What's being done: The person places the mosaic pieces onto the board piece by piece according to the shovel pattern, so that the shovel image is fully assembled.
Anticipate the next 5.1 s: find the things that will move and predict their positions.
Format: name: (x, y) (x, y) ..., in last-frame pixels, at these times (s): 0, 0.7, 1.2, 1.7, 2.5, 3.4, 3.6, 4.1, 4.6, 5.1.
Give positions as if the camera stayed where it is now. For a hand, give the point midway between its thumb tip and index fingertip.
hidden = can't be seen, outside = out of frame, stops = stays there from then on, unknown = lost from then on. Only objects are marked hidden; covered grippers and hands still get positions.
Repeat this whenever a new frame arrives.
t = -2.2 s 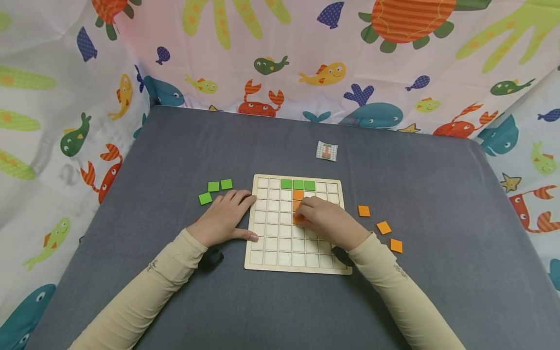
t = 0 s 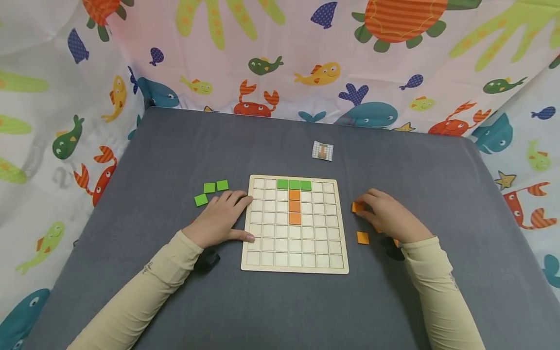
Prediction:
orange square tile: (357, 207) (324, 210) (285, 228) stops
orange square tile: (378, 226) (378, 226) (378, 226) (378, 226) (378, 226) hidden hidden (380, 224) (377, 223) (350, 217)
right hand: (356, 209) (325, 214) (289, 230) (282, 232) (282, 233) (366, 224) (370, 226) (379, 228) (376, 225) (350, 221)

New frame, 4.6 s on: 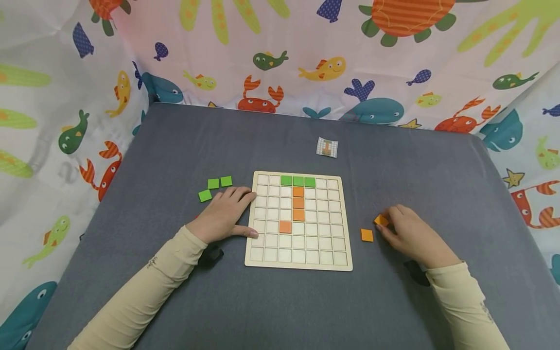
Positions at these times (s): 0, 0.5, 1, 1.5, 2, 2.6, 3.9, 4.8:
orange square tile: (382, 221) (355, 214) (320, 226) (304, 228) (298, 228) stops
right hand: (381, 223) (355, 218) (324, 230) (309, 232) (302, 230) (311, 231) (394, 243) (384, 237)

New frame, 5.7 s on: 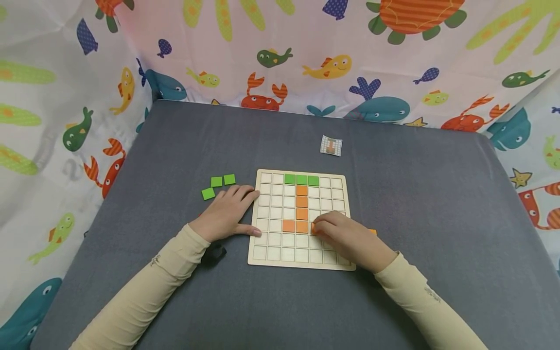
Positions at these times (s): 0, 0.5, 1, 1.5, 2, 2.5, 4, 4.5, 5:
orange square tile: (373, 231) (373, 231) (373, 231) (373, 231) (372, 234) (370, 233) (305, 240) stops
right hand: (318, 234) (317, 234) (318, 233) (360, 230) (371, 233) (370, 234) (308, 242) (306, 243) (304, 244)

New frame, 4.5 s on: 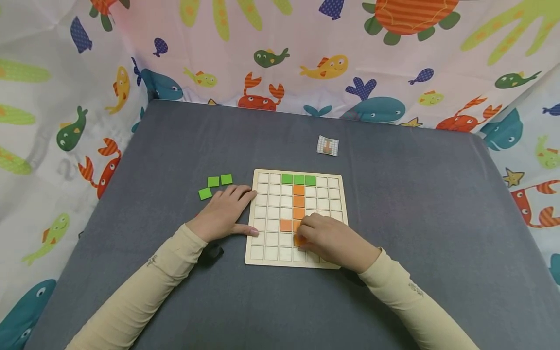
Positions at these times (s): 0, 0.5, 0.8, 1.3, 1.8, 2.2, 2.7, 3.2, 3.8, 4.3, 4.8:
green square tile: (205, 193) (205, 193) (205, 193) (205, 193) (205, 193) (205, 193) (204, 192) (205, 195) (215, 197) (256, 214) (277, 238)
right hand: (303, 243) (301, 243) (304, 225) (324, 195) (325, 200) stops

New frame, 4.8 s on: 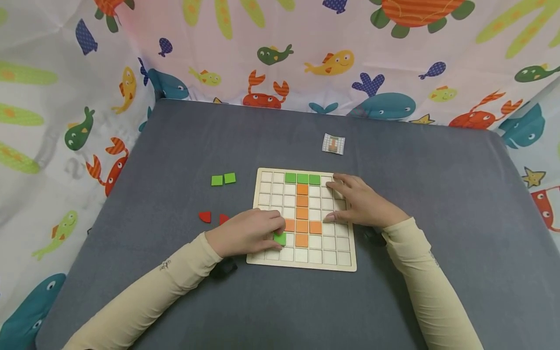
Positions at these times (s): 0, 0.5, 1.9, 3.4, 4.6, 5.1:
green square tile: (217, 180) (217, 180) (217, 180) (219, 180) (300, 223) (316, 243)
left hand: (280, 243) (285, 246) (274, 217) (226, 182) (302, 226) (314, 247)

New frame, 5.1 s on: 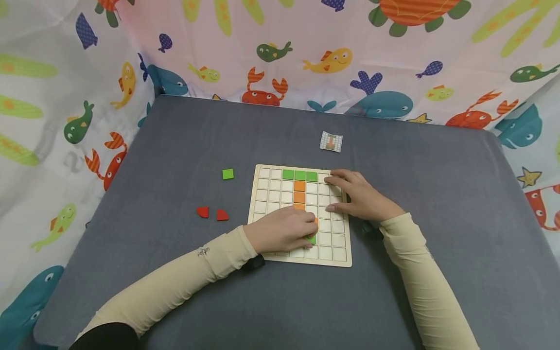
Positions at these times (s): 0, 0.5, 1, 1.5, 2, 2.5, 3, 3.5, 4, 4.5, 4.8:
green square tile: (227, 174) (227, 174) (227, 174) (227, 174) (228, 174) (229, 173) (229, 174) (234, 175) (252, 182) (275, 210) (283, 225)
left hand: (311, 242) (312, 243) (313, 243) (298, 219) (250, 174) (238, 174) (237, 175) (242, 175) (260, 184) (281, 212) (290, 227)

